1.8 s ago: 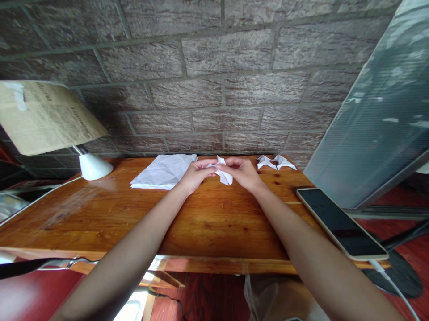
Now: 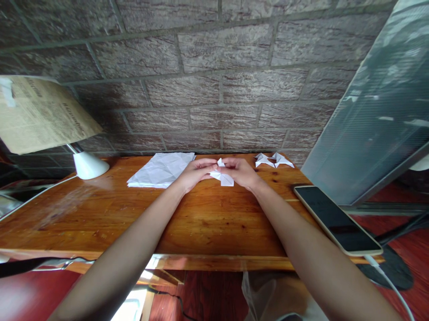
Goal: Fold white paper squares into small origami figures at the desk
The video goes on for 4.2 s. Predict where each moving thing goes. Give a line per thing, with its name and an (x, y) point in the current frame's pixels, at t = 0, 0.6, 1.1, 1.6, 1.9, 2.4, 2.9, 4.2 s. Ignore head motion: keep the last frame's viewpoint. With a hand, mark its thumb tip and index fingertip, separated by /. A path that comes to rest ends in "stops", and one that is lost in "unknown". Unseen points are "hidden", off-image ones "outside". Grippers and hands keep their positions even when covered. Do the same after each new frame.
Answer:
white paper origami figure: (223, 175) (219, 171) (217, 171) (215, 170) (216, 167) (216, 167) (205, 158) (210, 158)
left hand: (219, 167)/(219, 164) (218, 161)/(218, 163) (220, 164)/(217, 163) (213, 155)/(213, 165) (217, 159)/(217, 160) (218, 161)/(219, 159) (208, 151)/(205, 156) (217, 157)/(212, 155)
right hand: (216, 168)/(217, 168) (218, 161)/(221, 163) (218, 158)/(222, 166) (217, 158)/(222, 167) (219, 155)/(223, 163) (218, 159)/(224, 164) (213, 166)/(220, 153) (218, 156)/(221, 159)

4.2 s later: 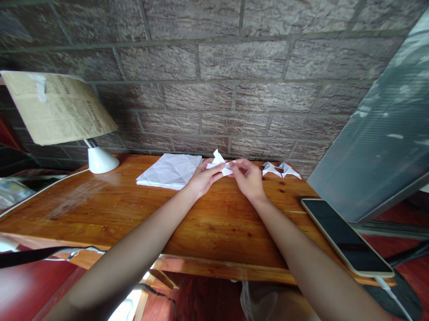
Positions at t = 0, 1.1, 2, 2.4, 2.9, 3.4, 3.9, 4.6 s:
right hand: (228, 162)/(230, 165) (227, 162)/(228, 162) (229, 161)/(232, 156) (221, 170)/(227, 165) (221, 170)/(224, 167) (224, 170)/(221, 169) (225, 165)/(228, 164) (222, 171)/(226, 166)

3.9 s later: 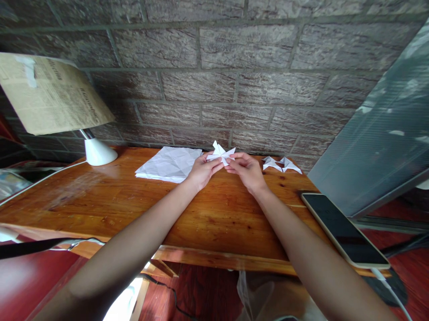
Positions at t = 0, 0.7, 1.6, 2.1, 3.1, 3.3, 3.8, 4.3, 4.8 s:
right hand: (227, 158)/(230, 157) (223, 164)/(228, 159) (225, 166)/(226, 162) (224, 165)/(225, 162) (222, 166)/(228, 151) (223, 164)/(233, 152) (226, 163)/(226, 164) stops

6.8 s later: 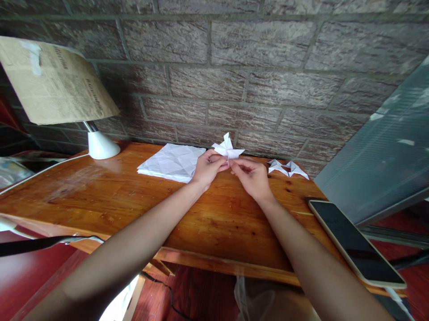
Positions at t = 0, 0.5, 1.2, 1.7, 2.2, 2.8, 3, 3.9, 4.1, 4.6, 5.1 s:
right hand: (231, 163)/(226, 163) (231, 162)/(228, 159) (234, 160)/(234, 155) (231, 162)/(233, 156) (231, 160)/(233, 157) stops

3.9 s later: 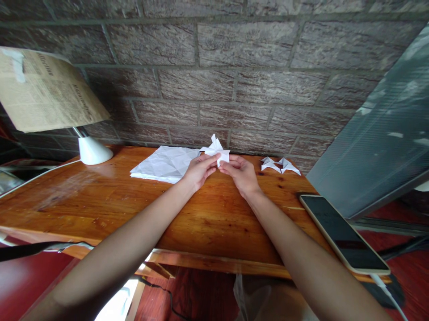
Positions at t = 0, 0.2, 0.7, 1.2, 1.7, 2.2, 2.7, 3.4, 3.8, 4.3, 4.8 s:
white paper origami figure: (217, 151) (217, 152) (219, 153) (219, 152) (220, 153) (227, 154) (225, 158) (224, 158) (226, 167) stops
left hand: (222, 153)/(217, 157) (222, 155)/(216, 158) (224, 156)/(217, 162) (224, 156)/(217, 160) (224, 158)/(218, 161) (229, 162)/(225, 156) (225, 159)/(223, 158) (226, 159)/(222, 162) (226, 167)/(224, 164) (223, 160)/(221, 157) (226, 163)/(218, 162)
right hand: (218, 162)/(221, 158) (218, 162)/(222, 157) (217, 164)/(223, 157) (218, 162)/(222, 158) (218, 164)/(220, 158) (226, 157)/(225, 164) (223, 161)/(223, 167) (222, 163)/(223, 169) (223, 168)/(224, 165) (227, 163)/(225, 157) (224, 162)/(228, 161)

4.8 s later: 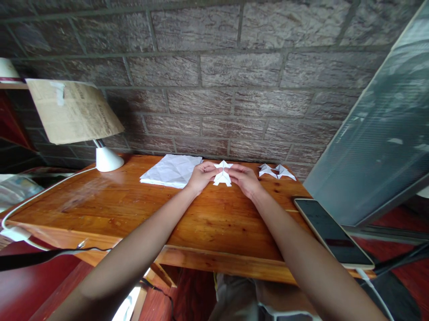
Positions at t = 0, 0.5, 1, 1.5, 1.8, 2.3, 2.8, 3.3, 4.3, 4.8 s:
white paper origami figure: (223, 174) (226, 171) (229, 171) (231, 172) (240, 169) (240, 169) (243, 168) (244, 168) (247, 167) (250, 169)
left hand: (225, 169)/(218, 168) (227, 174)/(226, 169) (230, 175)/(227, 172) (229, 176)/(227, 170) (225, 175)/(224, 170) (227, 175)/(227, 173) (228, 175)/(228, 174) (228, 176)/(228, 174) (238, 177)/(244, 168) (246, 175)/(251, 171)
right hand: (223, 168)/(227, 168) (227, 167)/(230, 168) (230, 169)/(233, 169) (231, 169)/(234, 169) (243, 165)/(244, 166) (245, 173)/(242, 171) (250, 172)/(249, 173) (248, 172)/(247, 168) (242, 174)/(243, 182) (270, 168)/(263, 176)

